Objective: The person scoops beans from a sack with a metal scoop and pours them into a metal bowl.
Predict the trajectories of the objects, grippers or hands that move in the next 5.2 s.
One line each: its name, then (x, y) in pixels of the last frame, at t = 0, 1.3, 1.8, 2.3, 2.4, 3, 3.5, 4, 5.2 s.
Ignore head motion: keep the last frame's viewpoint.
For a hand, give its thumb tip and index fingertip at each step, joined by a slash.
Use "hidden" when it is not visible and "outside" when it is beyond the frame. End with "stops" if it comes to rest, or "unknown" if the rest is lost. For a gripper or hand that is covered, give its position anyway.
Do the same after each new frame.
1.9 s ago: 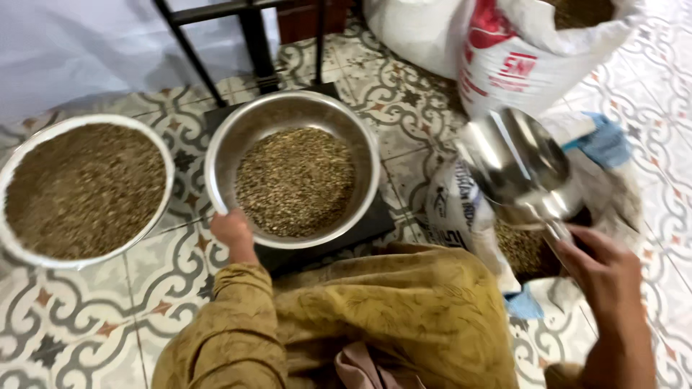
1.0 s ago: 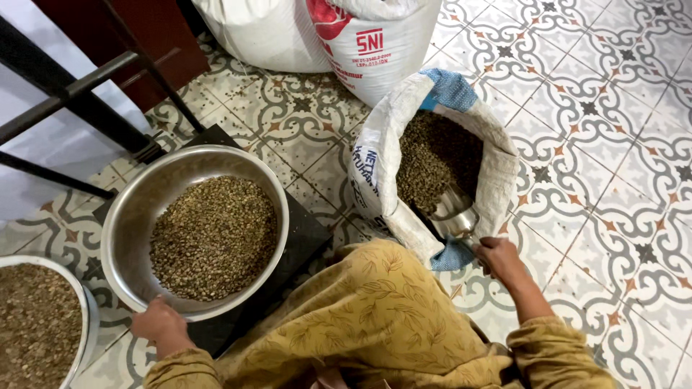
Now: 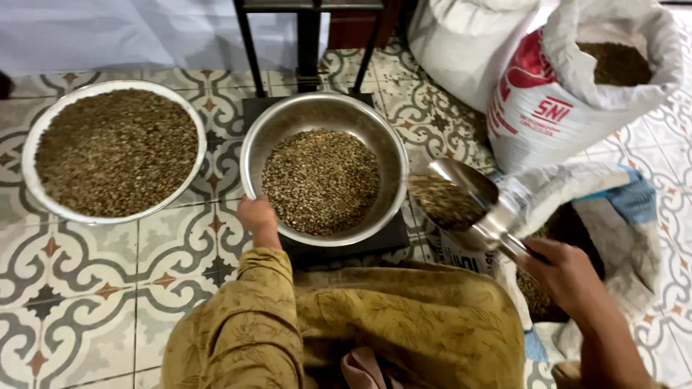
metal scoop: (467, 205) (591, 315) (546, 307) (572, 301) (586, 302) (509, 215) (378, 157) (396, 117) (556, 311)
left hand: (261, 195)/(257, 198) (255, 191)/(243, 198) (248, 237)/(250, 205) (263, 199)/(249, 199) (253, 203)/(259, 199) (262, 196)/(264, 199) (262, 193)/(261, 198) (261, 191)/(248, 192) (257, 239)/(267, 210)
right hand: (518, 257)/(521, 244) (626, 372)/outside (550, 341)/(543, 349) (571, 355)/(566, 355) (586, 361)/(581, 357) (551, 280)/(550, 263) (424, 185)/(428, 176) (441, 155)/(440, 124) (571, 348)/(564, 347)

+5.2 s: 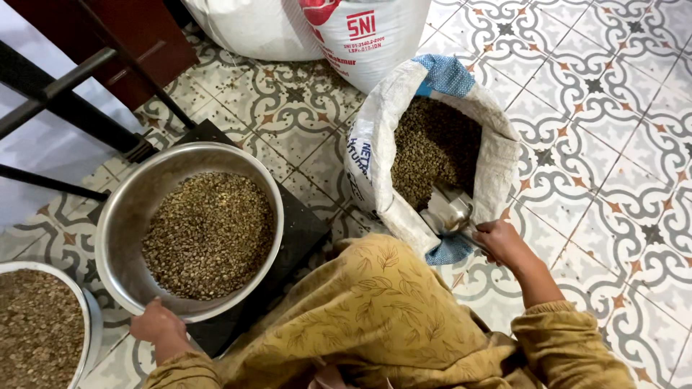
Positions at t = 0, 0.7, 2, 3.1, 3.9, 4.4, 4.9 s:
metal scoop: (450, 211) (455, 184) (238, 150) (430, 208) (322, 175) (158, 157) (263, 136)
left hand: (166, 346)/(164, 307) (147, 298)/(149, 285) (144, 297)/(143, 299) (165, 318)/(144, 300) (151, 293)/(152, 296) (141, 301)/(149, 302) (139, 299)/(146, 301)
right hand: (475, 236)/(474, 235) (497, 231)/(496, 215) (306, 182)/(298, 151) (454, 247)/(455, 235) (377, 211)/(372, 182) (217, 170)/(203, 141) (334, 178)/(323, 144)

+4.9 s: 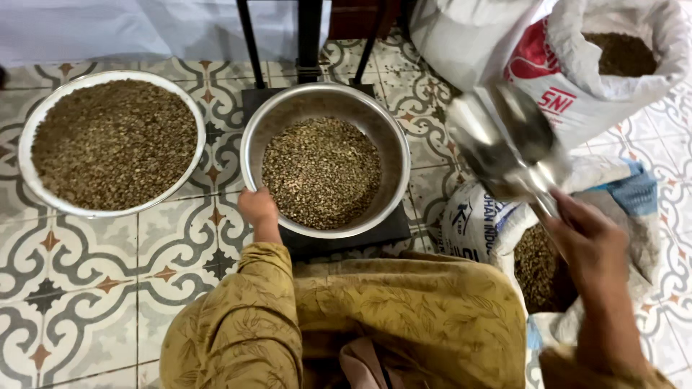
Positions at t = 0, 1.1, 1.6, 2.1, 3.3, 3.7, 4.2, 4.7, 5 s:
metal scoop: (510, 147) (551, 300) (620, 271) (479, 171) (560, 295) (538, 287) (599, 281) (514, 194) (421, 168)
left hand: (262, 189)/(264, 194) (246, 227)/(251, 198) (260, 188)/(253, 192) (267, 183)/(266, 186) (256, 209)/(247, 209) (248, 221)/(247, 200) (260, 191)/(254, 193) (269, 183)/(267, 185) (268, 182)/(267, 186)
right hand: (552, 222)/(561, 190) (560, 344)/(557, 339) (648, 344)/(649, 330) (529, 224)/(537, 201) (587, 331)/(595, 357) (541, 323)/(536, 330) (608, 345)/(607, 337) (555, 262)/(552, 260) (467, 203)/(470, 187)

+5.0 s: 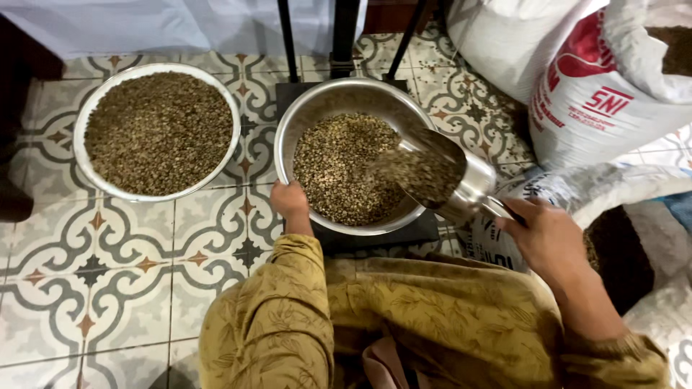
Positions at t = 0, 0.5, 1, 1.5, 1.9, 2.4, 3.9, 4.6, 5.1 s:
metal scoop: (449, 178) (411, 107) (518, 122) (654, 340) (577, 314) (607, 304) (391, 128) (646, 292) (578, 309)
left hand: (291, 183)/(290, 186) (289, 181)/(279, 181) (286, 186)/(273, 191) (273, 239)/(285, 206) (266, 233)/(280, 205) (266, 216)/(276, 188) (284, 177)/(276, 176) (273, 216)/(266, 213) (265, 229)/(277, 195)
right hand: (497, 218)/(502, 201) (457, 149)/(460, 125) (564, 190)/(573, 168) outside (586, 354)/(578, 361) (611, 364)/(609, 361) (448, 155)/(443, 132) outside (585, 340)/(587, 361)

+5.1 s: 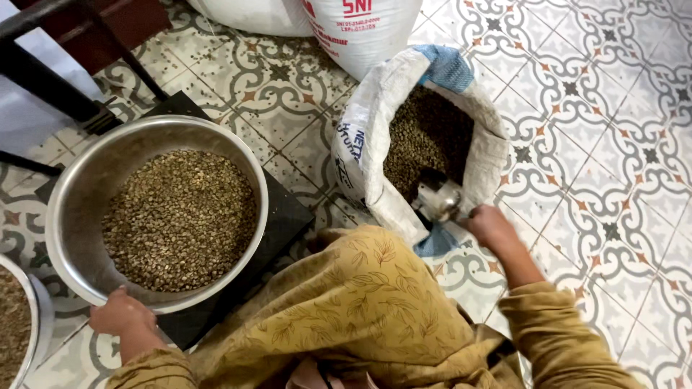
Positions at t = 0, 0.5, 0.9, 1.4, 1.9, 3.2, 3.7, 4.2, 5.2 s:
metal scoop: (439, 199) (436, 188) (457, 159) (292, 181) (256, 144) (357, 102) (464, 202) (438, 194) (364, 161)
left hand: (139, 343)/(132, 297) (150, 322)/(127, 287) (119, 276)/(123, 285) (117, 277)/(122, 282) (123, 276)/(118, 282) (138, 281)/(137, 284) (143, 292)/(140, 303) (153, 287)/(150, 292) (154, 278)/(152, 289)
right hand: (457, 220)/(467, 234) (458, 229)/(456, 228) (497, 214)/(495, 205) (355, 199)/(351, 182) (313, 156)/(333, 165) (400, 172)/(395, 153) (493, 232)/(492, 241) (450, 222)/(452, 224) (436, 189)/(420, 178)

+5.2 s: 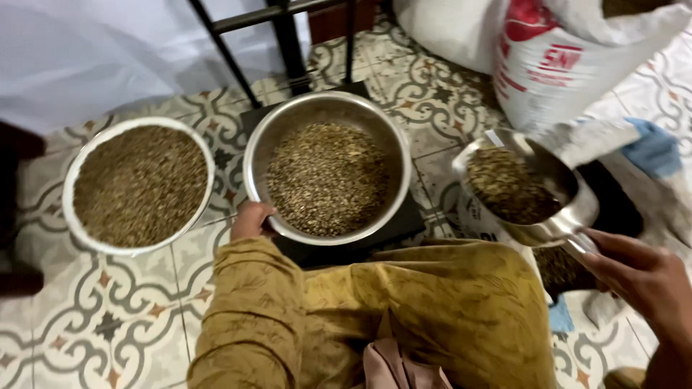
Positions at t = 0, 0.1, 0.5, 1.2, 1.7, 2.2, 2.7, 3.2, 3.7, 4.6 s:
metal scoop: (526, 192) (481, 182) (390, 172) (389, 123) (624, 206) (566, 267) (553, 248) (604, 253) (503, 187) (407, 132)
left hand: (276, 210)/(270, 218) (278, 206)/(273, 211) (277, 204)/(269, 212) (288, 210)/(269, 209) (275, 207)/(270, 216) (269, 213)/(263, 221) (272, 239)/(281, 212) (273, 216)/(273, 227) (280, 204)/(274, 213) (269, 197)/(265, 200)
right hand: (597, 250)/(579, 233) (544, 230)/(543, 211) (443, 190)/(439, 169) (440, 153)/(438, 120) (639, 285)/(641, 274) (582, 308)/(578, 321) (552, 284)/(553, 293) (616, 320)/(615, 312) (566, 234)/(560, 223) (453, 150)/(460, 148)

